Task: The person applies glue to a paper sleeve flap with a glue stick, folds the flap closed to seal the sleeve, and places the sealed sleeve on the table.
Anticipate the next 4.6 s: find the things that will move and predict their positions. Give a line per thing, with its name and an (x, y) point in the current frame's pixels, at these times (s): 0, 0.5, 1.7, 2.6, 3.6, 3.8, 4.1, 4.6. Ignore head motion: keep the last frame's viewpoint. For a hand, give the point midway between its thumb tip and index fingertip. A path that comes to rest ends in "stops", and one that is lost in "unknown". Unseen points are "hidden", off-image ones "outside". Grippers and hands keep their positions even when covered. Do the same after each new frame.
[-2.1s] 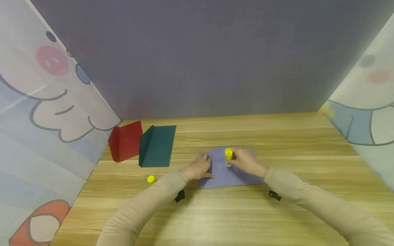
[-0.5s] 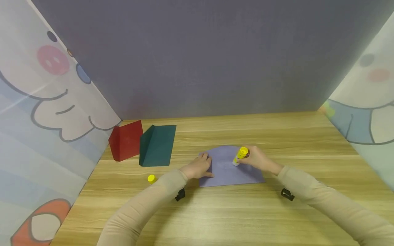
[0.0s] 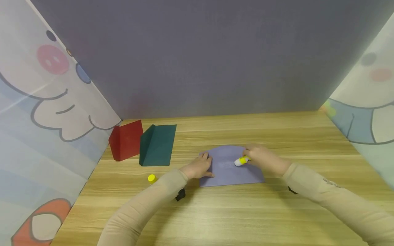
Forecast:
yellow and white glue stick: (244, 160) (246, 160) (279, 139) (293, 138) stops
right hand: (248, 162) (253, 158) (284, 138) (297, 136) (297, 138) (297, 139) (301, 135) (293, 134)

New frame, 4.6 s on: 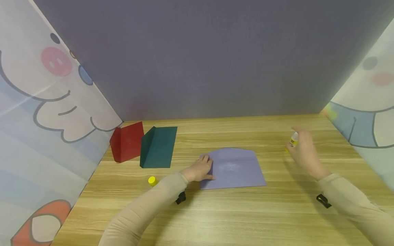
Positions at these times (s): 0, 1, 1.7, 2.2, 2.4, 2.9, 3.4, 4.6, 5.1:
right hand: (294, 137) (248, 161) (247, 160) (247, 162) (248, 165) (248, 168) (248, 170) (222, 178) (226, 178)

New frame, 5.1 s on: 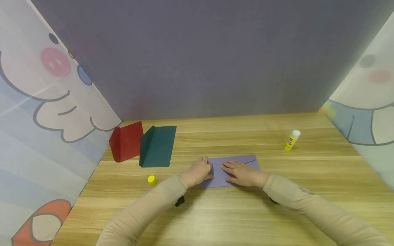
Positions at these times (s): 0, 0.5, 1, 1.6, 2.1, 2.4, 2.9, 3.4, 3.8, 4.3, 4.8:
left hand: (213, 175) (212, 175) (212, 175) (212, 176) (212, 175) (213, 175) (213, 174) (213, 175) (213, 175) (214, 180) (211, 187)
right hand: (224, 177) (229, 177) (240, 174) (239, 173) (222, 175) (221, 176) (226, 175) (234, 174) (240, 172) (244, 174) (251, 182)

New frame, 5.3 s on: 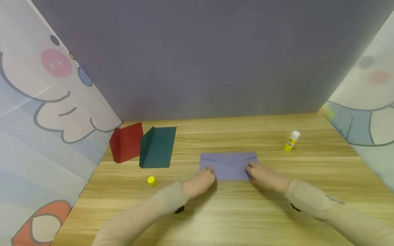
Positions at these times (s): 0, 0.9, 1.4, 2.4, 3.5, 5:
purple paper envelope: (230, 166) (229, 142) (229, 134) (229, 129) stops
left hand: (209, 181) (211, 153) (214, 142) (213, 137) (199, 144) (139, 149)

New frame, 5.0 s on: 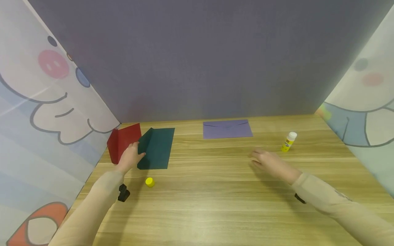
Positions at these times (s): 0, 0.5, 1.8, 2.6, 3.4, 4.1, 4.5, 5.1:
dark teal paper envelope: (156, 148) (156, 148) (161, 139) (187, 139) (216, 153) (226, 173) (227, 177) (227, 178)
left hand: (137, 150) (134, 157) (137, 147) (162, 139) (193, 145) (207, 157) (209, 162) (209, 162)
right hand: (253, 162) (255, 165) (256, 166) (260, 165) (263, 162) (262, 164) (259, 166) (255, 171)

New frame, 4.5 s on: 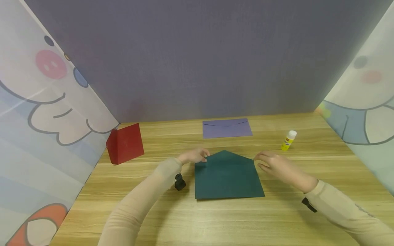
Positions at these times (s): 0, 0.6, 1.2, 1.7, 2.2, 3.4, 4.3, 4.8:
left hand: (209, 161) (209, 162) (209, 170) (208, 179) (210, 177) stops
right hand: (259, 166) (255, 170) (251, 174) (249, 178) (248, 177) (247, 176) (278, 151) (297, 147)

